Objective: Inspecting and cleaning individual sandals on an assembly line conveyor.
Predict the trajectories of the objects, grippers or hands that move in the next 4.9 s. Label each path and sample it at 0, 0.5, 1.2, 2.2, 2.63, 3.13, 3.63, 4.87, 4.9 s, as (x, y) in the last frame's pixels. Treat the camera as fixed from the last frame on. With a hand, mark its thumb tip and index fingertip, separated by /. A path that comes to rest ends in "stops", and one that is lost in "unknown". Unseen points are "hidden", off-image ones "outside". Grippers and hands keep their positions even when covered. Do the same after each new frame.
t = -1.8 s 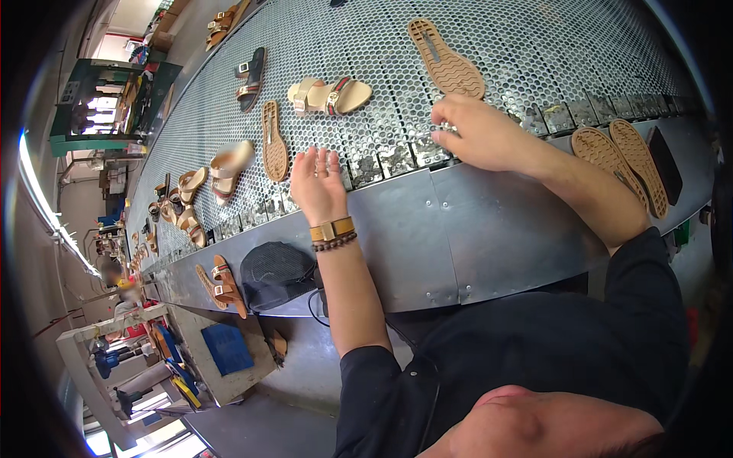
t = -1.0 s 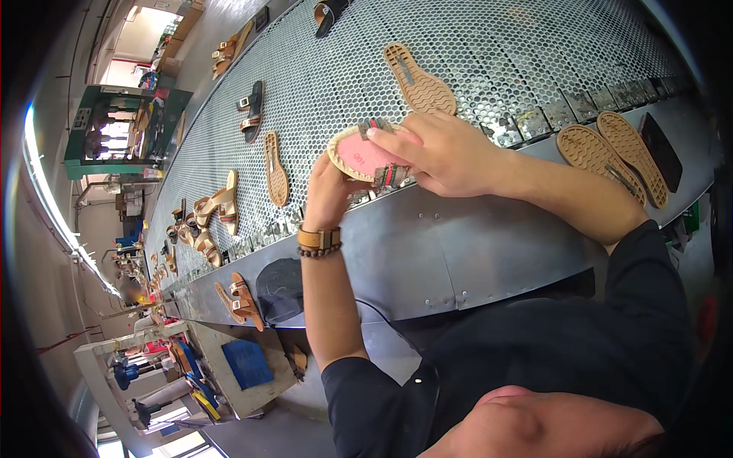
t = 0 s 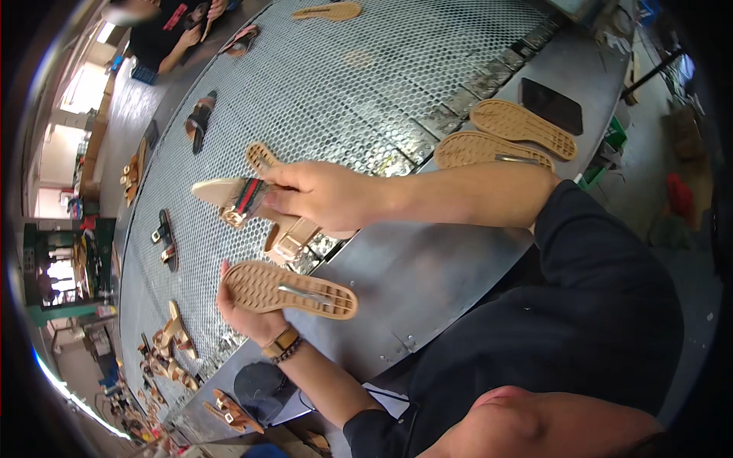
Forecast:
beige sandal upper with striped strap: (259, 212) (311, 275) (322, 268) (337, 246) (342, 224) (354, 218) (372, 216) (424, 215) (424, 214)
tan rubber sole: (289, 291) (247, 296) hidden (262, 248) (280, 218) (304, 208) (340, 199) (354, 188) (354, 188)
left hand: (220, 286)/(223, 257) (242, 279)/(248, 257) (254, 275)/(263, 252) (283, 247)/(258, 210) (297, 225)/(282, 204) (309, 217)/(301, 197) (323, 216)/(320, 201) (356, 198)/(353, 186) (357, 199)/(355, 187)
right hand: (268, 202)/(255, 199) (298, 247)/(305, 262) (310, 239)/(322, 255) (328, 217)/(340, 232) (337, 198)/(344, 206) (348, 193)/(357, 195) (358, 186)/(369, 193) (359, 183)/(371, 181) (361, 184)/(375, 180)

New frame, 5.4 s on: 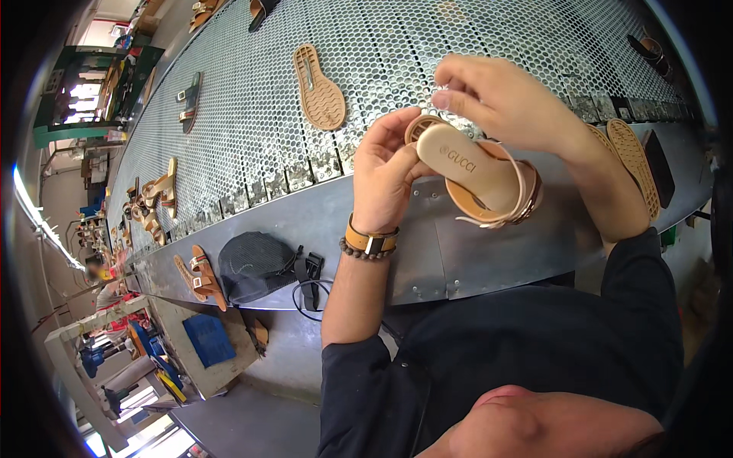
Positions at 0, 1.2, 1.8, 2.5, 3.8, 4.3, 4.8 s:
beige sandal upper with striped strap: (479, 174) (455, 126) (482, 147) (450, 60) stops
tan rubber sole: (419, 126) (440, 112) (436, 88) hidden hidden hidden hidden
tan rubber sole: (318, 89) (318, 89) (318, 89) (318, 89) (343, 95) (339, 92) (468, 144)
black sandal upper with striped strap: (648, 53) (648, 53) (648, 53) (648, 53) (648, 53) (641, 52) (574, 42)
left hand: (421, 140)/(420, 113) (447, 128)/(438, 93) (434, 111)/(431, 87) (376, 119)/(341, 105) (364, 126)/(345, 123) (352, 105)/(316, 111) (385, 97)/(408, 70)
right hand: (436, 104)/(449, 99) (471, 132)/(475, 112) (452, 97)/(451, 116) (477, 86)/(474, 96) (674, 282)/(667, 305) (641, 51)/(655, 62) (578, 43)/(573, 30)

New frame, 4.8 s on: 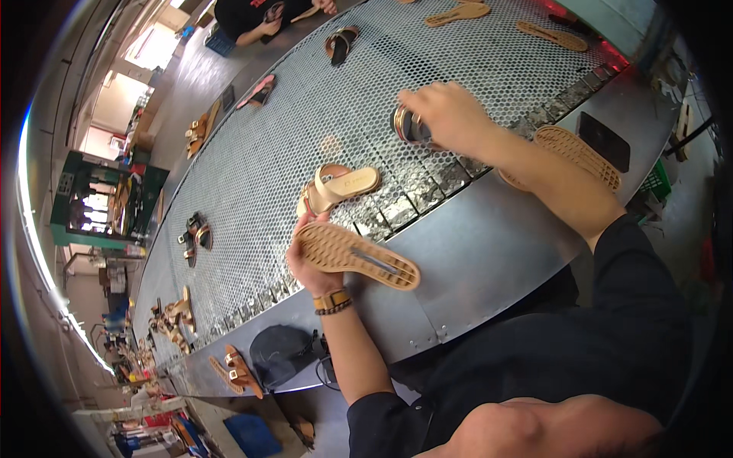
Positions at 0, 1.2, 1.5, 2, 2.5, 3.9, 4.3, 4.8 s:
tan rubber sole: (357, 255) (404, 243) (407, 242) (410, 242) (415, 241) (403, 238) (399, 240) (384, 238)
black sandal upper with striped strap: (413, 126) (395, 157) (392, 162) (385, 158) (386, 153) (375, 163) (383, 163) (384, 191)
left hand: (291, 242)/(305, 214) (347, 209)/(371, 196) (349, 206)/(374, 196) (353, 202)/(377, 194) (356, 200)/(381, 192) (341, 208)/(371, 187) (335, 212)/(365, 191) (336, 219)/(343, 202)
right hand: (426, 118)/(416, 109) (402, 171)/(396, 147) (403, 177)/(403, 153) (416, 170)/(393, 148) (400, 172)/(402, 131) (393, 181)/(388, 146) (402, 172)/(389, 143) (402, 170)/(379, 174)

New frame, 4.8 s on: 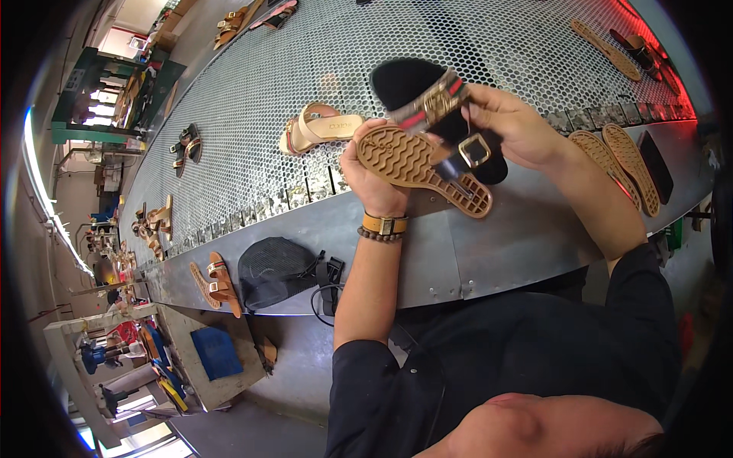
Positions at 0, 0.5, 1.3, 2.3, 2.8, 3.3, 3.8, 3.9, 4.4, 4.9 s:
tan rubber sole: (421, 169) (364, 151) (389, 127) (444, 120) (466, 130) (510, 113) (488, 126) (495, 129) (500, 125) (512, 128)
black sandal upper with striped strap: (441, 117) (434, 171) (448, 160) (460, 157) (470, 162) (481, 112) (531, 160) (529, 160) (518, 143) (531, 143)
left hand: (368, 136)/(382, 120) (374, 138)/(394, 120) (386, 139)/(410, 113) (430, 132)/(423, 116) (439, 137)/(447, 125) (439, 138)/(439, 114) (498, 157)/(474, 110) (501, 158)/(478, 109) (508, 156)/(497, 113) (515, 146)/(505, 110)
right hand: (463, 103)/(435, 100) (441, 147)/(442, 167) (454, 141)/(450, 159) (475, 142)/(480, 149) (484, 146)/(491, 154) (520, 82)/(508, 80) (522, 142)/(510, 123) (523, 146)/(518, 124) (532, 161)/(538, 132) (538, 166)/(545, 128)

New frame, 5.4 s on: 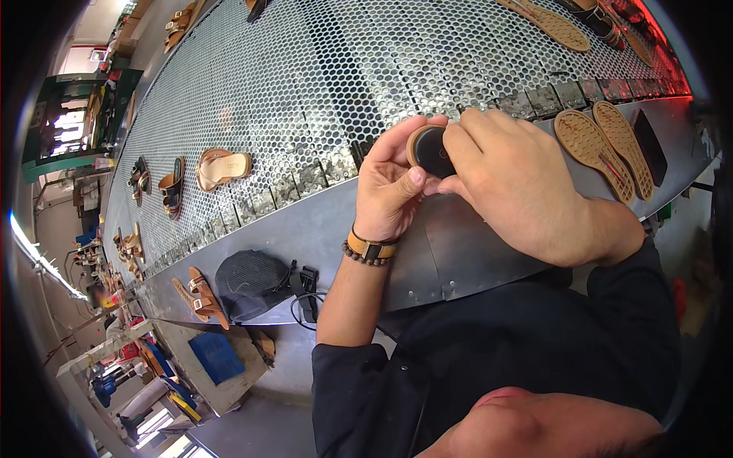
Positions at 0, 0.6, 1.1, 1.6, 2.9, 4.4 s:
tan rubber sole: (413, 143) (413, 127) (392, 145) (407, 126) hidden hidden
black sandal upper with striped strap: (435, 152) (473, 175) (471, 182) (478, 173) (482, 10) (482, 10)
tan rubber sole: (546, 23) (546, 23) (546, 23) (546, 23) (546, 23) (465, 74)
black sandal upper with striped strap: (593, 18) (593, 18) (593, 18) (593, 18) (576, 15) (527, 59)
left hand: (422, 168)/(421, 117) (397, 144)/(404, 105) (411, 134)/(416, 129) (379, 125)/(415, 111) (426, 129)/(425, 114) (440, 129)/(420, 106)
right hand: (454, 185)/(462, 146) (437, 129)/(448, 140) (419, 138)/(425, 165) (428, 134)/(431, 156) (555, 20)/outside (534, 51)/(534, 44)

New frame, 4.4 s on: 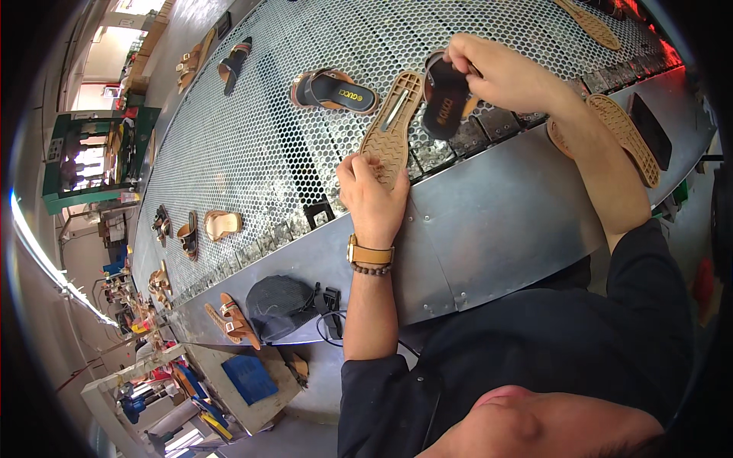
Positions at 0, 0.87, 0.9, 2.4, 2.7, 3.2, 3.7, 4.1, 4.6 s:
tan rubber sole: (389, 128) (408, 164) (406, 173) (400, 190) (371, 175) (387, 162) (426, 129) (434, 119) (462, 119)
black sandal upper with striped strap: (447, 96) (478, 72) (476, 73) (450, 160) (445, 183) (469, 175) (509, 158) (536, 138) (554, 123)
left hand: (395, 174)/(372, 156) (321, 159)/(333, 139) (323, 158)/(337, 139) (352, 166)/(378, 139) (377, 158)/(387, 137) (400, 154)/(407, 134) (398, 143)/(418, 113) (419, 134)/(425, 110) (452, 134)/(445, 107)
right hand: (474, 76)/(471, 68) (494, 60)/(486, 35) (492, 58)/(481, 33) (457, 139)/(439, 149) (450, 152)/(449, 173) (458, 152)/(461, 173) (474, 143)/(480, 160) (485, 133)/(489, 144) (500, 128)/(501, 133)

